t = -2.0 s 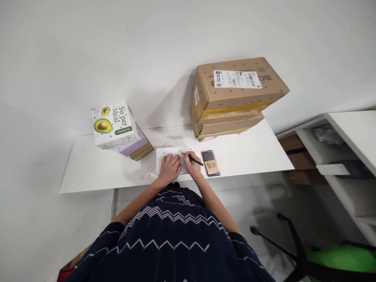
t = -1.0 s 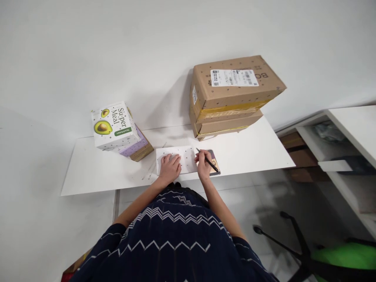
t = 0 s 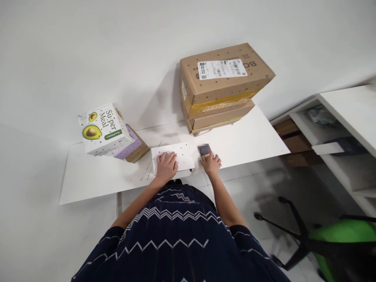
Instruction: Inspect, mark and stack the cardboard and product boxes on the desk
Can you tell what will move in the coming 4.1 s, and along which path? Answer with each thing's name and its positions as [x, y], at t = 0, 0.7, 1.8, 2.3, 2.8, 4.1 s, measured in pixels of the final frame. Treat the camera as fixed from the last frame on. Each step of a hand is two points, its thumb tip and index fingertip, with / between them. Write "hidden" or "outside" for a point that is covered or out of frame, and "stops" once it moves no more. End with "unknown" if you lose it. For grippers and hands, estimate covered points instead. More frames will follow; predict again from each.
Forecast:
smartphone with patterned case: [207, 154] [208, 158] [178, 170] [178, 168] [179, 167] [208, 153]
white dotted Super Meal box: [173, 158] [173, 158] [173, 158] [173, 158] [173, 158] [165, 125]
right hand: [202, 159]/[210, 152] [214, 157]/[204, 156] [185, 160]/[170, 162] [185, 159]/[169, 162] [186, 159]/[171, 161] [204, 156]/[211, 151]

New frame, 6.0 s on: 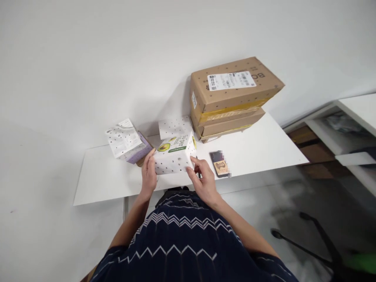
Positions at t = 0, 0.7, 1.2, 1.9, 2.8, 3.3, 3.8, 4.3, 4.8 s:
black pen: [199, 164] [199, 164] [199, 164] [199, 164] [199, 163] [201, 168] [217, 163] [206, 161] [198, 159]
white dotted Super Meal box: [175, 154] [179, 157] [180, 158] [178, 166] [181, 158] stops
left hand: [151, 158]/[155, 151] [177, 158]/[171, 153] [176, 158]/[170, 151] [172, 162]/[169, 158] [182, 170]/[174, 152] [181, 174]/[170, 157] [183, 174]/[172, 160] [191, 172]/[192, 164] [189, 172]/[190, 164]
right hand: [190, 169]/[191, 158] [190, 157]/[192, 160] [189, 156]/[192, 152] [192, 159]/[188, 161] [197, 166]/[199, 162] [199, 168]/[197, 162] [205, 161]/[207, 160] [193, 156]/[194, 157] [189, 154]/[189, 156]

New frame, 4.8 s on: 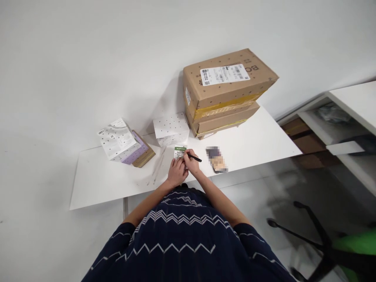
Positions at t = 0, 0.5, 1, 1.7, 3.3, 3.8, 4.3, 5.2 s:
black pen: [194, 157] [193, 157] [202, 157] [190, 160] stops
smartphone with patterned case: [217, 160] [217, 160] [217, 160] [217, 160] [181, 171] [182, 170] [195, 164] [206, 163]
white dotted Super Meal box: [179, 157] [180, 156] [180, 157] [180, 156] hidden hidden [179, 156] [169, 149]
right hand: [185, 152]/[185, 154] [184, 153]/[185, 154] [196, 152]/[195, 155] [196, 161]/[199, 160] [187, 163]/[173, 166] [188, 161]/[173, 163] [200, 159]/[189, 157] [206, 167]/[210, 159]

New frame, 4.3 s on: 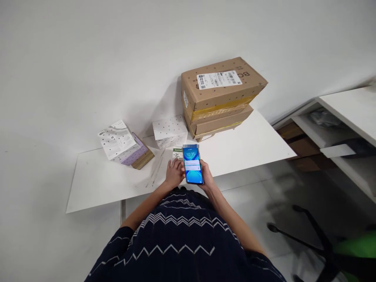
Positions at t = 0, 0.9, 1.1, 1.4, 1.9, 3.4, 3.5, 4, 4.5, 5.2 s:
smartphone with patterned case: [193, 164] [204, 165] [204, 165] [203, 163] [204, 164] [209, 168] stops
white dotted Super Meal box: [177, 157] [168, 150] [160, 123] [166, 117] stops
white dotted Super Meal box: [117, 140] [117, 140] [117, 140] [117, 140] [117, 141] [173, 158] [175, 159] [168, 161] stops
left hand: [184, 172]/[185, 164] [168, 157]/[164, 137] [156, 133]/[156, 110] [154, 115]/[156, 99] [124, 135]/[107, 134] [147, 159]/[160, 153] [148, 160]/[158, 155] [164, 171]/[158, 154] [165, 170]/[160, 156] [164, 160]/[159, 155]
right hand: [198, 159]/[187, 158] [204, 169]/[208, 162] [204, 169]/[208, 162] [203, 169]/[207, 162] [205, 170]/[208, 164] [188, 160]/[181, 149] [188, 161]/[183, 149] [179, 170]/[179, 152] [180, 167]/[178, 153] [176, 159]/[180, 152]

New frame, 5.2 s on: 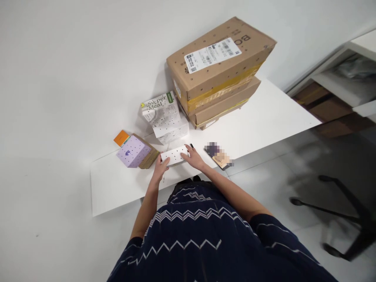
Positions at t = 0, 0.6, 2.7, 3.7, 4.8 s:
left hand: [170, 157]/[164, 153] [169, 156]/[162, 151] [162, 153]/[165, 151] [171, 161]/[165, 149] [172, 162]/[164, 149]
right hand: [181, 153]/[185, 145] [180, 153]/[184, 145] [186, 146]/[189, 140] [196, 166]/[193, 154] [200, 154]/[203, 154]

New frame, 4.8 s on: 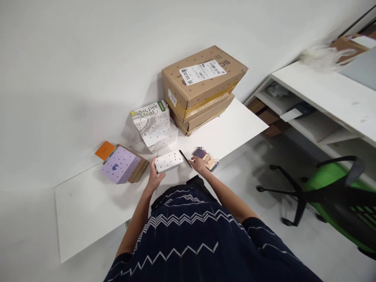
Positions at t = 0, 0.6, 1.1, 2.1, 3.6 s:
black pen: [186, 158] [204, 160] [182, 157] [181, 157] [184, 165]
left hand: [165, 172]/[155, 159] [161, 162]/[156, 158] unknown
right hand: [189, 160]/[191, 160] [195, 160]/[197, 159] [170, 155]/[172, 155] [171, 158]/[171, 160] [184, 168]/[184, 165]

